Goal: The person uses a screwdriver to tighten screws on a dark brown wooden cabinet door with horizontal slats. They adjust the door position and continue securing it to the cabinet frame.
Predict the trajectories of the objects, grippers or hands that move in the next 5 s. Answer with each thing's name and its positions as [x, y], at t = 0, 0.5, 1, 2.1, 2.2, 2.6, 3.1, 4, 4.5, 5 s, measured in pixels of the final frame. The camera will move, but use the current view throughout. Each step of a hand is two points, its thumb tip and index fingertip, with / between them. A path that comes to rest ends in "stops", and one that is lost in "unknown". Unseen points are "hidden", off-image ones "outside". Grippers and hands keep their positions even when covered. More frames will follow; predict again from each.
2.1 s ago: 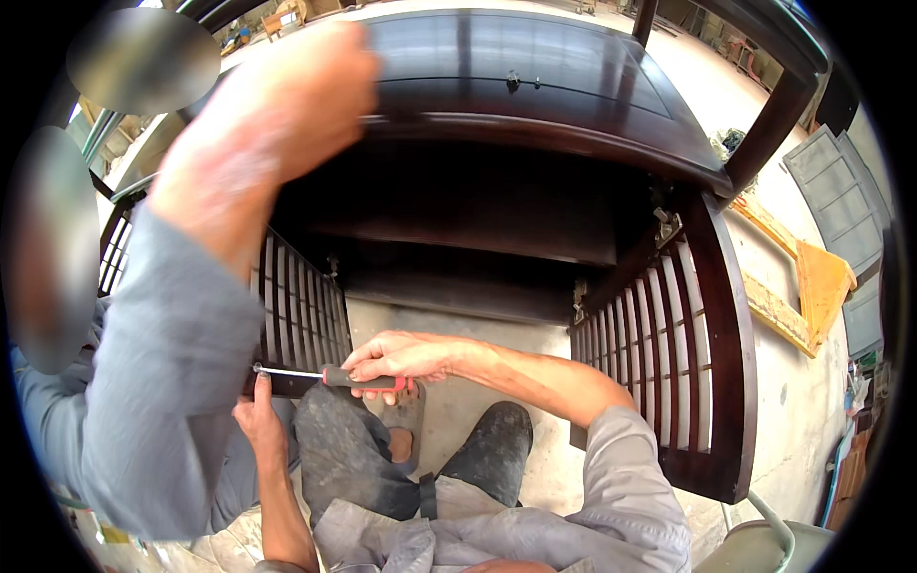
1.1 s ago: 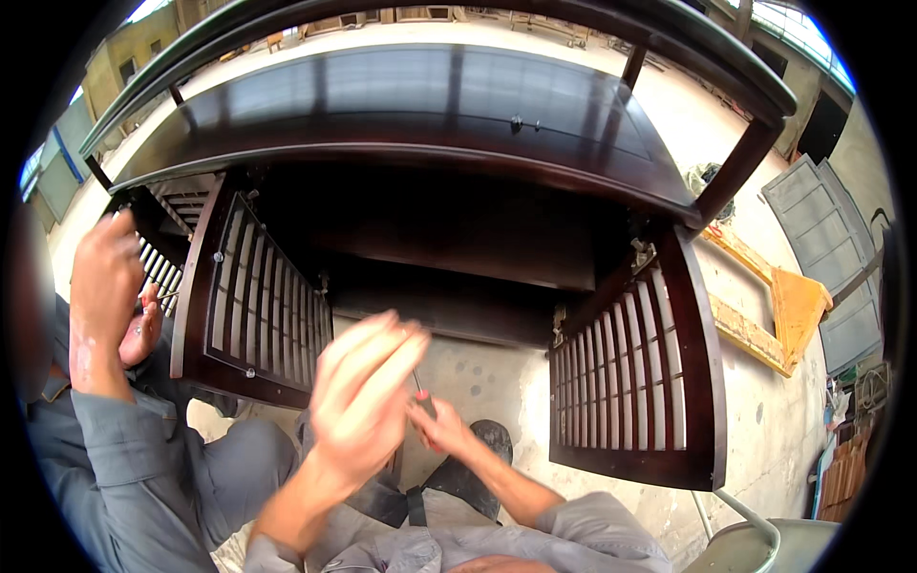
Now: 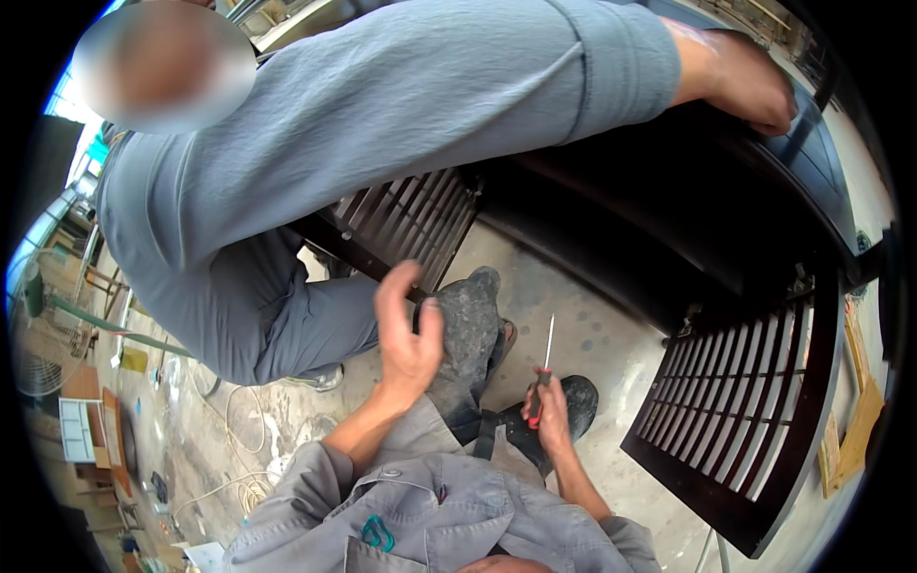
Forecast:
red and black screwdriver: [543, 378] [540, 314] [447, 276] [443, 276] [443, 276] [443, 276] [443, 278] [441, 266] [456, 274] [451, 277]
dark brown slatted cabinet door: [408, 218] [400, 219] [399, 206] [396, 201] [396, 201] [395, 185] [393, 184] [390, 178] [399, 175] [391, 179]
left hand: [438, 308]/[419, 270] [337, 245]/[313, 231] [357, 248]/[350, 233] [362, 252]/[354, 236] [362, 252]/[354, 235] [364, 252]/[356, 234] [366, 252]/[357, 232] [372, 253]/[364, 237] [380, 255]/[372, 238] [370, 230]/[370, 227]
right hand: [542, 386]/[535, 373] [552, 324]/[535, 306] [462, 289]/[452, 262] [458, 286]/[446, 262] [458, 285]/[446, 262] [458, 285]/[446, 262] [458, 284]/[445, 279] [465, 290]/[454, 250] [470, 288]/[460, 273] [473, 270]/[468, 307]

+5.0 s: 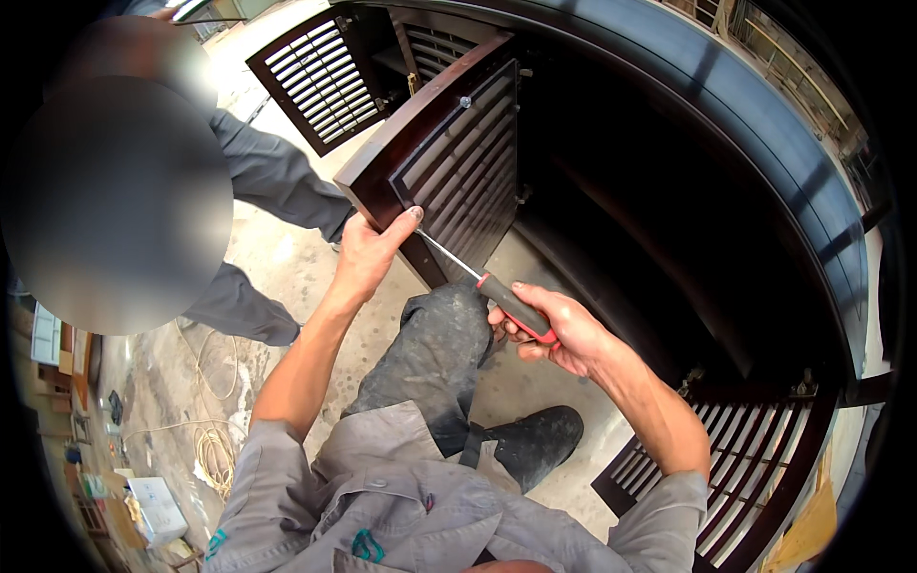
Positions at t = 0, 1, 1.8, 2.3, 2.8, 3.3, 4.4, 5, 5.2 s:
red and black screwdriver: [490, 286] [502, 279] [485, 265] [488, 273] [473, 246] [455, 259] [461, 264] stops
dark brown slatted cabinet door: [451, 165] [452, 162] [451, 164] [457, 190] [448, 163] [441, 157] [446, 257] [440, 277] [439, 256]
left hand: [416, 212]/[415, 208] [421, 214]/[418, 209] [415, 212]/[412, 210] [408, 227]/[398, 210] [412, 237]/[403, 214] [420, 250]/[429, 251] [383, 221]/[373, 199] stops
right hand: [516, 286]/[499, 321] [511, 286]/[512, 284] [510, 287]/[493, 259] [484, 285]/[484, 269] [495, 261]/[481, 233] [456, 265]/[463, 251] [482, 285]/[482, 269] stops

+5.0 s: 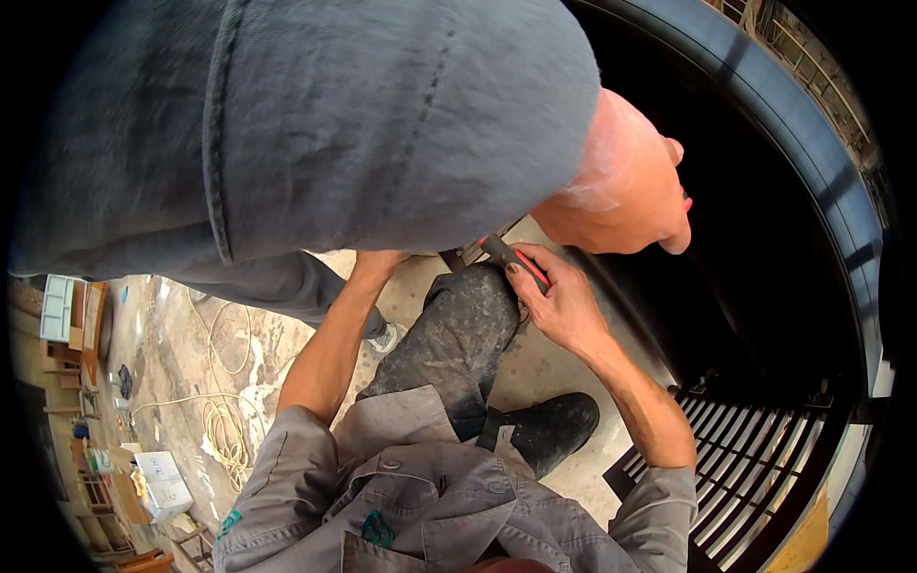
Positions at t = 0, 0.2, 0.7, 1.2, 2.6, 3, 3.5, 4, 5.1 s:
dark brown slatted cabinet door: [464, 254] [464, 232] [456, 232] [465, 205] [468, 197] [468, 181] [465, 176] [473, 186] [477, 183]
right hand: [513, 269]/[512, 252] [510, 268]/[509, 251] [506, 264]/[504, 253] [504, 269]/[503, 255] [520, 268]/[512, 289] [516, 272]/[516, 266] [519, 277]/[524, 253] [526, 265]/[499, 291] [506, 272]/[514, 268]

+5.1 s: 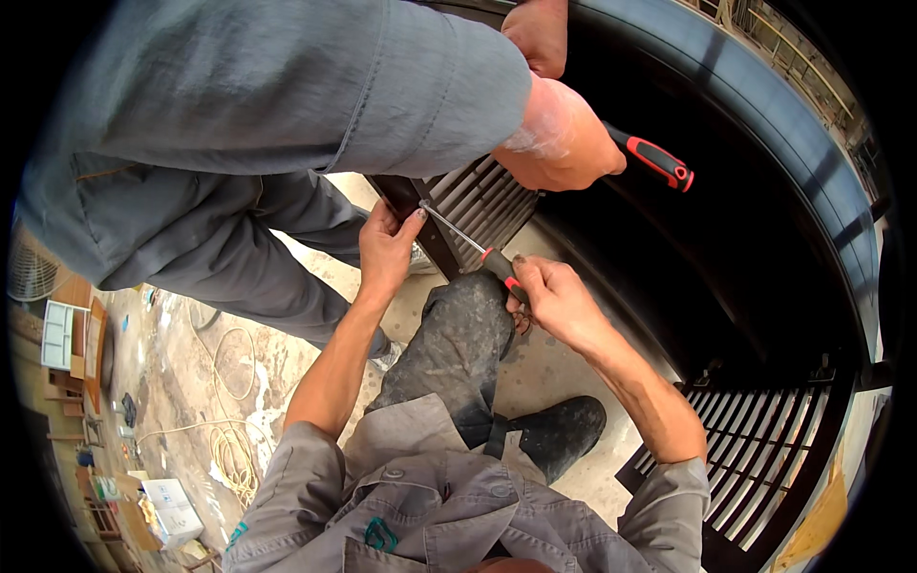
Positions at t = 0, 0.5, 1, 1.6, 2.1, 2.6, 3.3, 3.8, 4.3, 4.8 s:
red and black screwdriver: [496, 262] [496, 267] [517, 264] [449, 215] [484, 243] [778, 281] [724, 31] [693, 69] [661, 107] [524, 361]
dark brown slatted cabinet door: [470, 198] [473, 201] [472, 212] [506, 207] [464, 205] [490, 172] [495, 128] [506, 142] [503, 161] [458, 182]
left hand: [419, 212]/[411, 195] [421, 213]/[414, 197] [422, 214]/[415, 199] [426, 226]/[421, 203] [423, 223]/[415, 212] [409, 225]/[402, 201] [414, 221]/[407, 198] [470, 260]/[494, 260] [440, 176]/[439, 154] [410, 195]/[406, 186]
right hand: [503, 280]/[511, 277] [501, 272]/[510, 264] [497, 265]/[512, 261] [432, 216]/[451, 204] [470, 243]/[481, 234] [758, 256]/[772, 261] [685, 21]/[708, 18] [593, 2]/[610, 10] [610, 72]/[623, 87] [521, 361]/[516, 346]

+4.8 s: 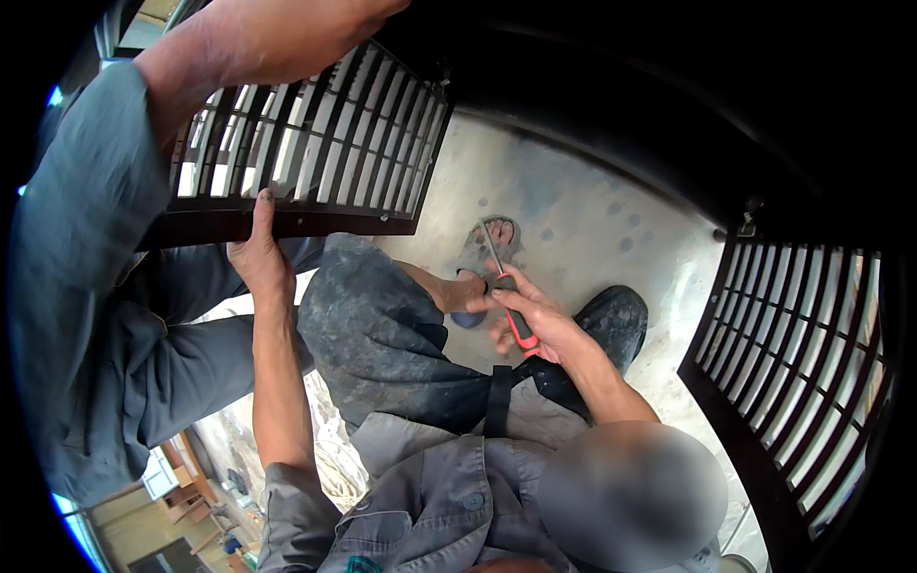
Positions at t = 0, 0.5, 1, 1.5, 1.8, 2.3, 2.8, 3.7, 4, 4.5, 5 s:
red and black screwdriver: [507, 289] [461, 279] [437, 264] [441, 256] [439, 257] [439, 259] [439, 260] [441, 259] [440, 261] [442, 257] [445, 251]
right hand: [499, 295]/[494, 272] [463, 285]/[456, 279] [459, 287]/[453, 265] [465, 281]/[456, 260] [464, 280]/[454, 260] [464, 282]/[455, 260] [463, 282]/[455, 261] [464, 281]/[455, 260] [462, 284]/[455, 263] [464, 281]/[456, 256] [468, 255]/[463, 266]

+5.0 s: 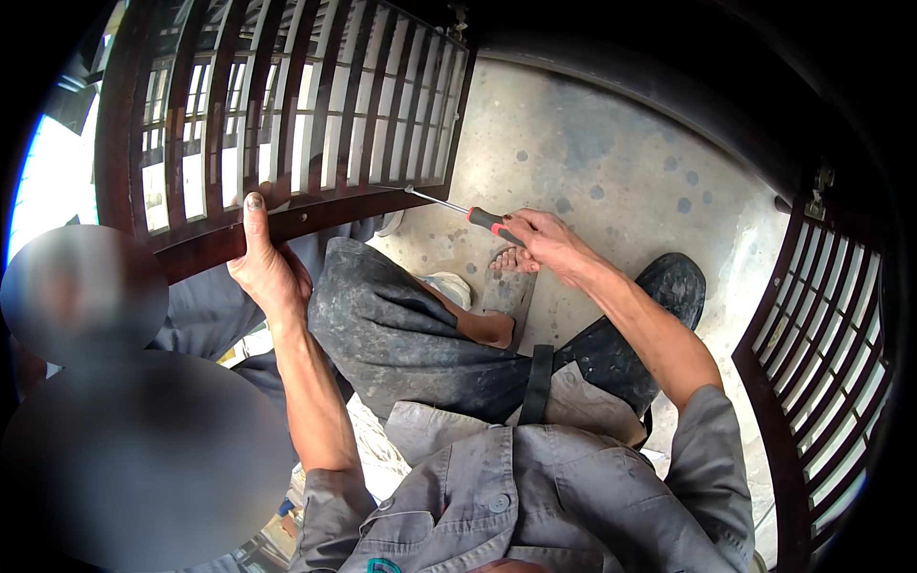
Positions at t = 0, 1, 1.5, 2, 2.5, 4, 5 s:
right hand: [506, 222]/[502, 233] [495, 235]/[491, 233] [495, 236]/[493, 234] [492, 234]/[491, 219] [480, 227]/[481, 233] [493, 221]/[497, 234] [471, 222]/[486, 212]

